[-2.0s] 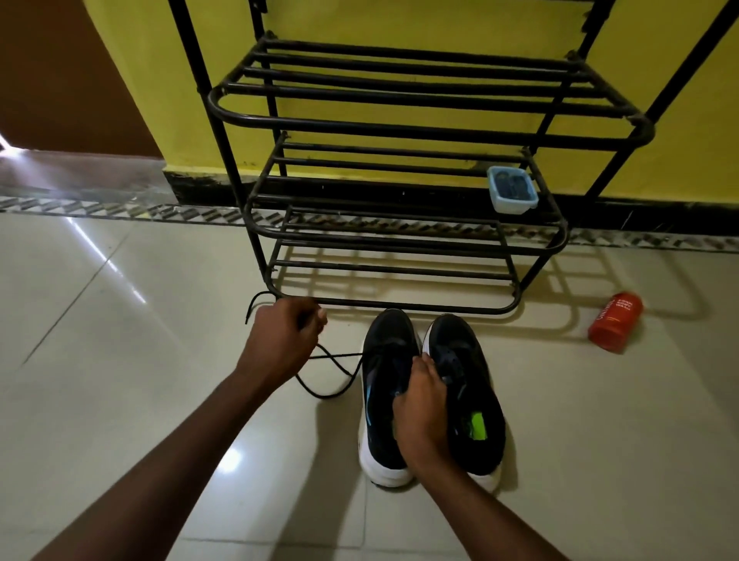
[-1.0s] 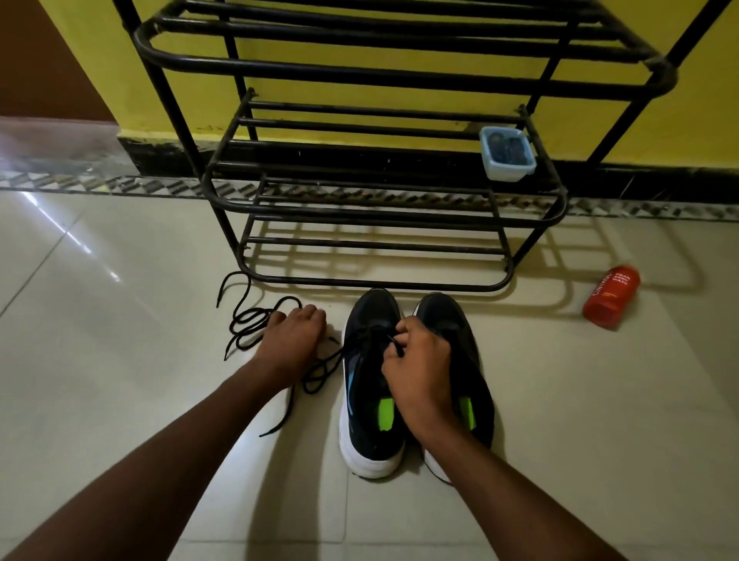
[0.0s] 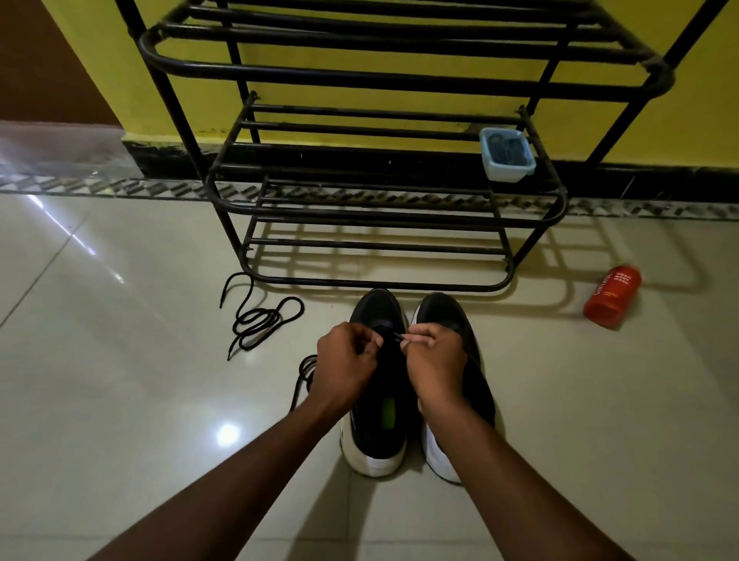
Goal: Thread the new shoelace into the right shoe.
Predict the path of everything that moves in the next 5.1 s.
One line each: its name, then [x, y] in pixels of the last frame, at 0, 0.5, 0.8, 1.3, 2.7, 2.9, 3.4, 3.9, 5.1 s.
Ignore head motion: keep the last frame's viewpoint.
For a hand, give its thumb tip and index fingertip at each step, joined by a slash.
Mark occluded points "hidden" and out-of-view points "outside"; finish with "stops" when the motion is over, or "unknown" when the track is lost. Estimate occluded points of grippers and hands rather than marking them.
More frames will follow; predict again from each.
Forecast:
black shoelace: [387, 337] [395, 337] [396, 337] [393, 337] [411, 327] [410, 318] [410, 310] [380, 287] [339, 320]
left hand: [373, 341]/[382, 343] [387, 334]/[386, 342] [386, 335]/[386, 341] [383, 341]/[388, 339] [381, 344]/[379, 319] [378, 347]/[378, 320] [398, 343]/[399, 299] [359, 269]/[365, 269] [297, 304]/[305, 314]
right hand: [410, 344]/[403, 333] [410, 345]/[403, 332] [410, 345]/[403, 333] [406, 330]/[406, 320] [424, 323]/[430, 331] [415, 303]/[434, 318] [421, 276]/[426, 290] [423, 334]/[428, 352] [398, 350]/[397, 357]

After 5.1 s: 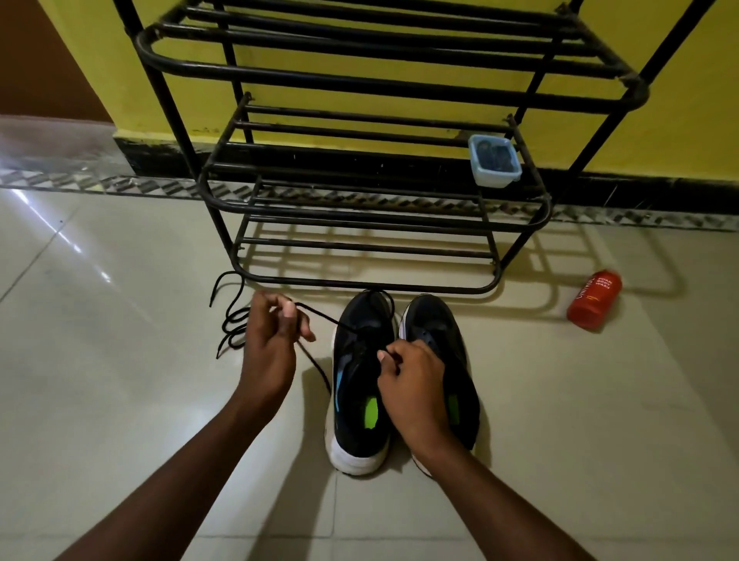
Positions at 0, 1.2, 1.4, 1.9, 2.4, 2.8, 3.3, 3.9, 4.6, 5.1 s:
black shoelace: [329, 319] [365, 336] [364, 336] [358, 339] [351, 342] [350, 340] [336, 335] [342, 333] [329, 336] [312, 344]
left hand: [287, 302]/[295, 312] [345, 346]/[348, 347] [338, 351]/[347, 349] [341, 349]/[349, 349] [342, 344]/[350, 346] [337, 340]/[351, 346] [305, 318]/[315, 323] [347, 327]/[348, 331] [331, 333]/[320, 328] [306, 326]/[301, 315]
right hand: [387, 350]/[385, 356] [398, 323]/[397, 327] [386, 337]/[392, 338] [379, 337]/[375, 335] [358, 334]/[366, 343] [355, 340]/[360, 344] [377, 367]/[377, 337] [380, 368]/[381, 336] [379, 375]/[384, 336] [370, 376]/[379, 341]

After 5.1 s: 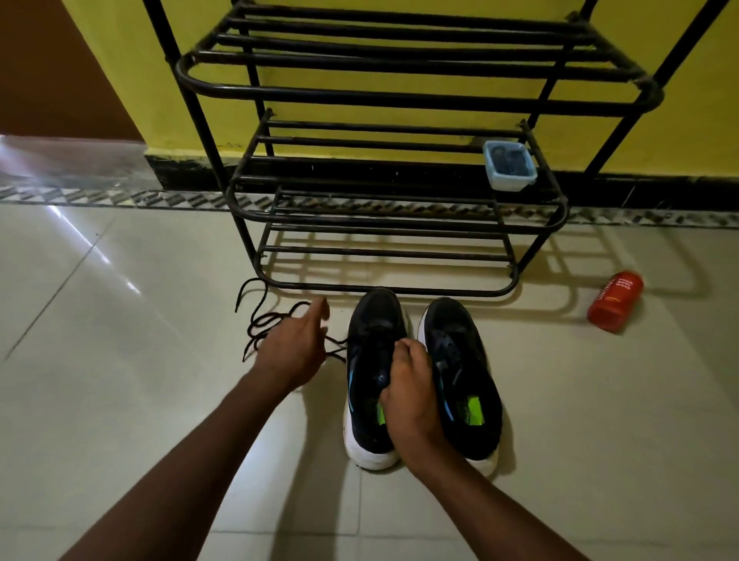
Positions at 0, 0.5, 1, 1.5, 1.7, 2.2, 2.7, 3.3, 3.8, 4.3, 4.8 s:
black shoelace: [335, 346] [353, 350] [342, 298] [353, 326] [360, 318] [398, 349] [405, 352] [403, 344] [420, 339] [419, 325] [425, 347]
black sneaker with white sole: [374, 379] [381, 388] stops
left hand: [328, 329]/[323, 318] [360, 343]/[354, 337] [312, 310]/[320, 299] [314, 344]/[314, 353] [353, 324]/[351, 336] [387, 350]/[388, 346] [400, 354]/[400, 351] [398, 350]/[401, 348] [389, 353]/[375, 332] [378, 352]/[367, 333] [384, 354]/[374, 335]
right hand: [391, 377]/[399, 343] [391, 375]/[404, 340] [364, 298]/[366, 288] [403, 302]/[408, 284] [385, 355]/[400, 339] [414, 360]/[412, 339] [414, 360]/[411, 340] [416, 342]/[405, 337] [438, 332]/[427, 325] [427, 307]/[436, 318] [451, 347]/[445, 344]

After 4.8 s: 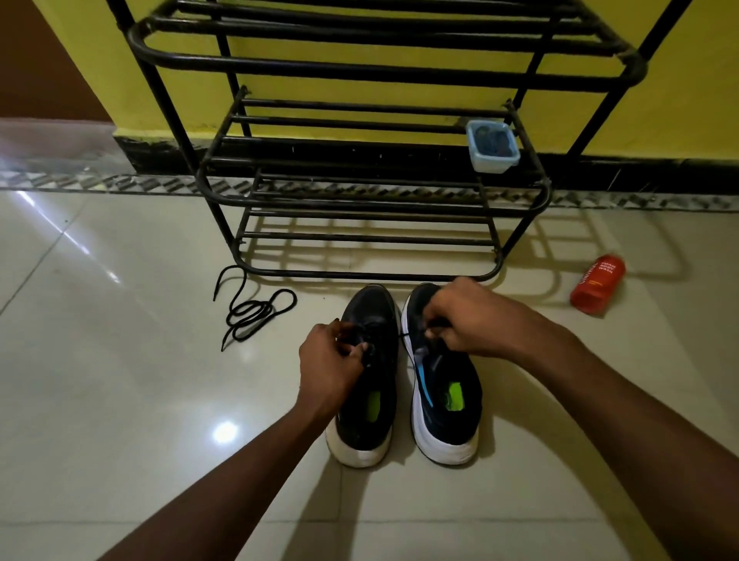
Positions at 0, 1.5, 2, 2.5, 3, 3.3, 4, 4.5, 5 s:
black shoelace: [404, 334] [402, 320] [368, 331] [356, 344] [355, 341] [361, 340] [319, 316] [334, 328] [334, 315]
left hand: [365, 341]/[355, 322] [363, 363]/[359, 340] [339, 352]/[350, 351] [339, 354]/[349, 352] [342, 347]/[352, 348] [350, 341]/[353, 350] [306, 283]/[314, 313] [348, 349]/[347, 351] [321, 306]/[326, 308]
right hand: [431, 334]/[425, 330] [421, 294]/[418, 320] [390, 325]/[384, 325] [366, 340]/[372, 339] [362, 336]/[365, 332] [364, 345]/[365, 331] [385, 372]/[383, 349] [385, 370]/[384, 347] [342, 319]/[344, 315]

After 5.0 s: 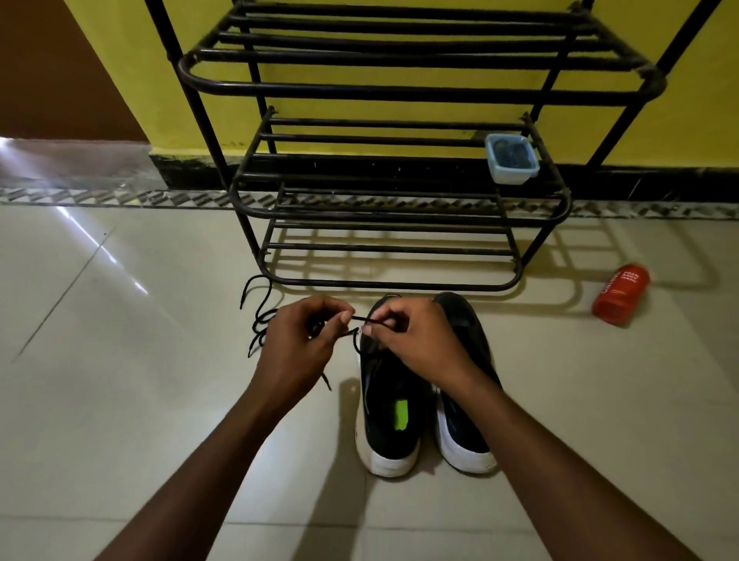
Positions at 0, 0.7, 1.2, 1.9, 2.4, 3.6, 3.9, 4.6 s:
black shoelace: [360, 322] [369, 335] [370, 314] [402, 349] [406, 352] [437, 312] [432, 301] [425, 344]
left hand: [348, 313]/[353, 315] [338, 350]/[341, 354] [360, 322]/[364, 329] [396, 356]/[399, 356] [402, 353]/[393, 342] [405, 367]/[385, 327] [414, 301]/[417, 300] [396, 384]/[382, 367]
right hand: [368, 325]/[370, 322] [408, 331]/[420, 311] [388, 370]/[400, 339] [415, 363]/[417, 339] [427, 351]/[415, 341] [453, 290]/[450, 306] [449, 306]/[455, 318] [439, 338]/[436, 348]

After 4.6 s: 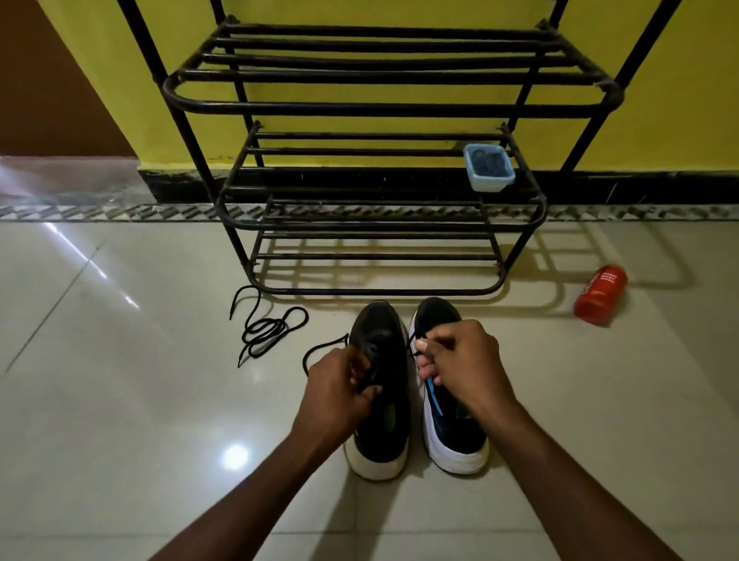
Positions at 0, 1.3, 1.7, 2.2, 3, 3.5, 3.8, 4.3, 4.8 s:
black shoelace: [410, 348] [363, 365] [361, 366] [334, 353] [339, 371] [322, 338] [328, 340] [387, 372] [396, 366]
left hand: [383, 388]/[369, 372] [361, 373]/[367, 368] [358, 356]/[363, 370] [349, 361]/[335, 367] [347, 341]/[346, 338] [296, 349]/[301, 352] [309, 349]/[310, 358] [374, 360]/[361, 363] [386, 363]/[386, 365]
right hand: [423, 341]/[421, 351] [369, 369]/[366, 355] [367, 366]/[373, 344] [393, 379]/[394, 355] [375, 366]/[383, 333] [379, 308]/[392, 297] [396, 329]/[408, 325] [399, 368]/[403, 349] [403, 368]/[409, 353]

